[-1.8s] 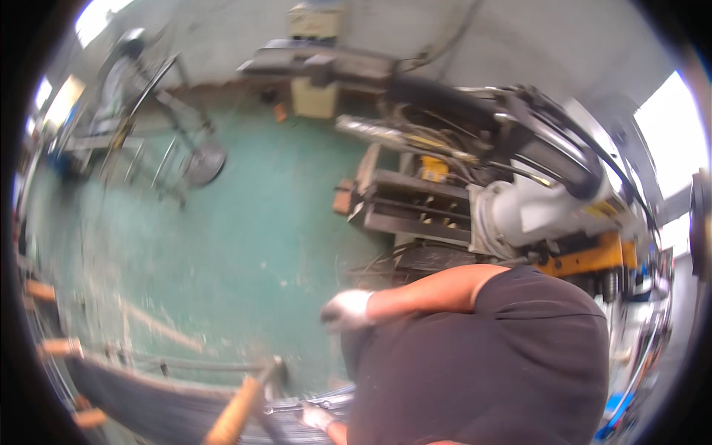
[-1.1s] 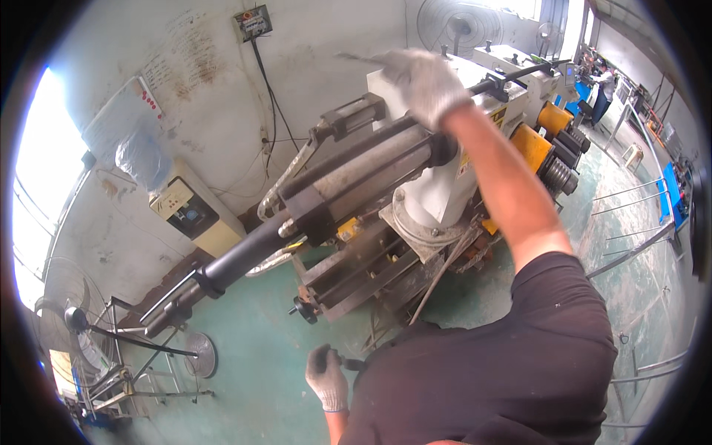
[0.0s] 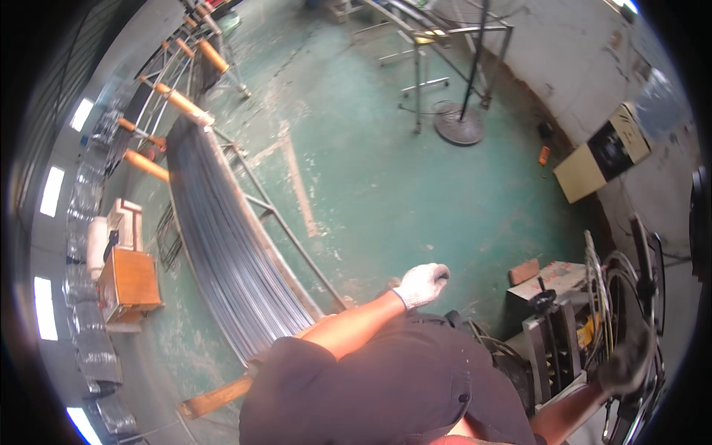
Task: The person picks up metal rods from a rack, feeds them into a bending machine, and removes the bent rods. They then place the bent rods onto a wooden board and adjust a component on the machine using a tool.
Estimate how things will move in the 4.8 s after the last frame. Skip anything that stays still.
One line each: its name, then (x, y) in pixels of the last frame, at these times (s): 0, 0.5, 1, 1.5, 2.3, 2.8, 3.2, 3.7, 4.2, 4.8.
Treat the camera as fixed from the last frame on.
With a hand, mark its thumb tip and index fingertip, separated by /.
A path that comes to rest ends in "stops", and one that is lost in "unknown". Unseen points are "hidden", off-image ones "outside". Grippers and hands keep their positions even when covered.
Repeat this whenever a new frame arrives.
bundle of dark metal rods: hidden hidden hidden hidden hidden hidden (221, 70) (219, 70) (202, 64) (202, 67)
left hand: (443, 281)/(443, 275) (328, 185)/(330, 184) (249, 125)/(248, 125) (177, 87)/(175, 86) (175, 99)/(172, 103) (175, 103)/(169, 106) (187, 93)/(185, 99) (194, 87)/(194, 89) (197, 77)/(196, 82) (201, 82)/(200, 84)
right hand: (636, 331)/(645, 324) (494, 253)/(496, 255) (332, 83)/(337, 83) (315, 91)/(319, 93) (228, 77)/(232, 77) (225, 83)/(233, 81) (226, 87)/(232, 85) (225, 86)/(226, 87) (200, 86)/(200, 89) (201, 70)/(202, 72)

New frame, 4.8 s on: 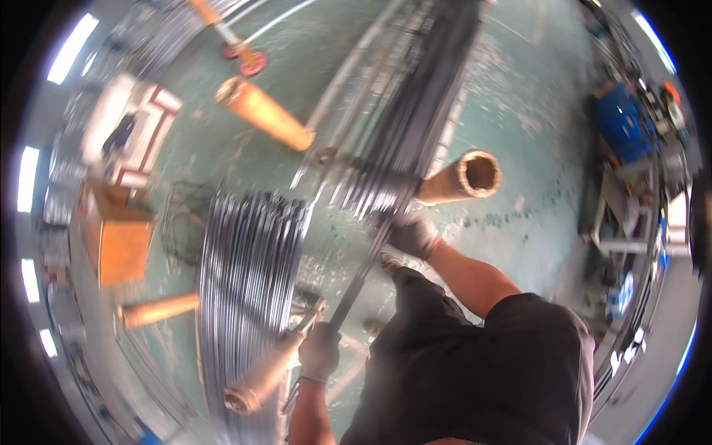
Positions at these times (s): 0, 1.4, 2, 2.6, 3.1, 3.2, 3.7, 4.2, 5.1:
bundle of dark metal rods: (403, 195) outside outside outside outside outside outside outside outside
right hand: (391, 215)/(384, 220) outside outside outside outside outside outside outside outside

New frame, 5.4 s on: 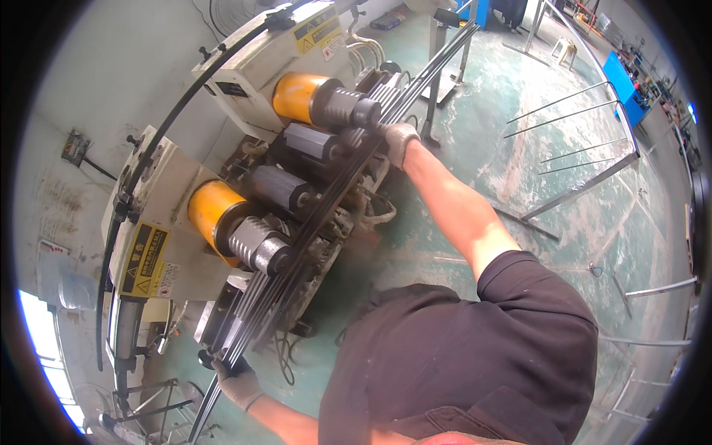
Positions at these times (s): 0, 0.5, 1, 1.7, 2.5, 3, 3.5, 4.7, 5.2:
bundle of dark metal rods: (317, 217) (313, 209) (317, 201) (318, 198) (312, 220) (323, 218) (301, 237) (256, 278) (323, 214)
left hand: (210, 362)/(215, 352) (212, 352)/(216, 343) (215, 346)/(215, 338) (214, 375)/(214, 366) (213, 359)/(215, 349) (219, 353)/(219, 344) (220, 392)/(220, 377) (200, 442)/(203, 430) (321, 390)/(316, 386)
right hand: (379, 143)/(373, 137) (382, 139)/(377, 139) (401, 151)/(390, 137) (348, 144)/(356, 139) (349, 142)/(363, 153) (347, 151)/(357, 154) (376, 147)/(372, 156) (377, 293)/(387, 295) (424, 272)/(433, 274)

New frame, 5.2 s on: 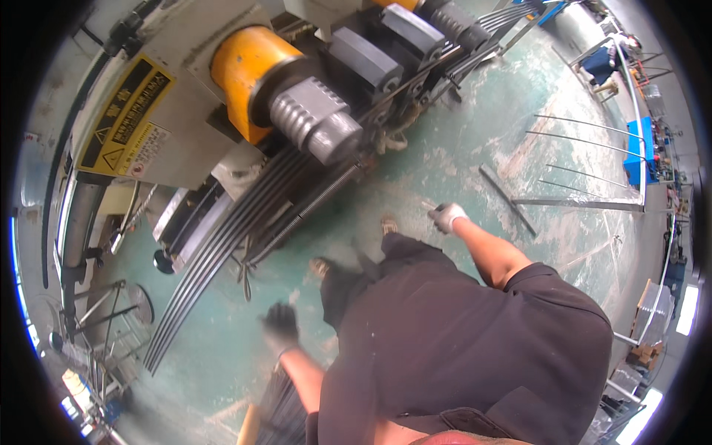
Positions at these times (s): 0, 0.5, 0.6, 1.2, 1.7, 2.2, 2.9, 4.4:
bundle of dark metal rods: (362, 120) (362, 120) (362, 120) (362, 120) (362, 120) (356, 100) (377, 78) (403, 88)
left hand: (288, 315)/(283, 309) (271, 260)/(275, 263) (271, 254)/(277, 257) (293, 261)/(289, 260) (236, 272)/(244, 263) (158, 299)/(161, 271) (75, 279)/(75, 277) unknown
right hand: (430, 212)/(435, 217) (456, 211)/(458, 216) (452, 225)/(454, 230) (434, 173)/(436, 178) (486, 140)/(488, 143) (490, 14)/(495, 4) outside unknown

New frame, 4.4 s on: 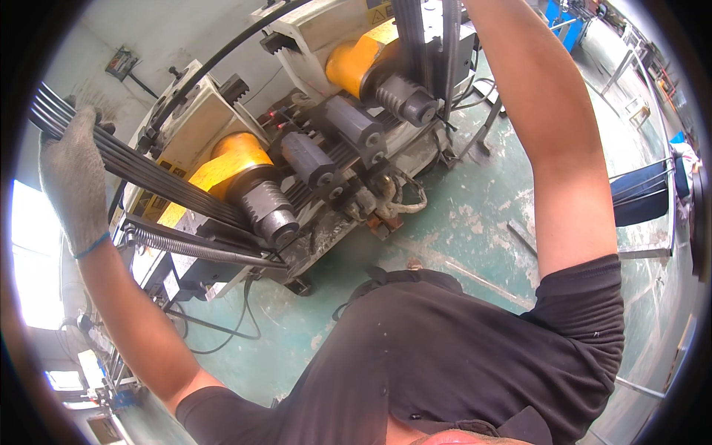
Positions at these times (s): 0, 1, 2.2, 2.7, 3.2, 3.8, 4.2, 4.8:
bundle of dark metal rods: (345, 178) (335, 165) (341, 165) (341, 169) (387, 325) outside outside outside
left hand: (81, 112)/(90, 133) (74, 127)/(84, 131) (86, 142)/(90, 152) (81, 166)/(87, 172) (213, 412)/(205, 404) outside outside outside

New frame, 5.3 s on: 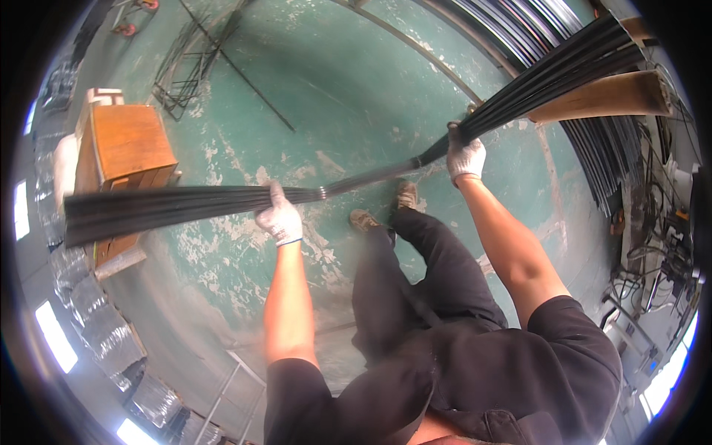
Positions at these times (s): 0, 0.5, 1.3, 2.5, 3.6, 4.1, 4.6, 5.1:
bundle of dark metal rods: (373, 177) (344, 137) (336, 140) (306, 162) (293, 159) (285, 156) (285, 154) (294, 148)
left hand: (274, 179)/(272, 183) (253, 158)/(255, 152) (245, 193)/(243, 189) (228, 194)/(230, 192) (224, 195)/(225, 192) (226, 197)/(228, 196) stops
right hand: (451, 125)/(454, 126) (408, 120)/(409, 117) (398, 137)/(400, 129) (410, 125)/(414, 118) (410, 119)/(415, 116) (415, 114)/(426, 105) (415, 121)/(424, 104) (409, 126)/(418, 117)

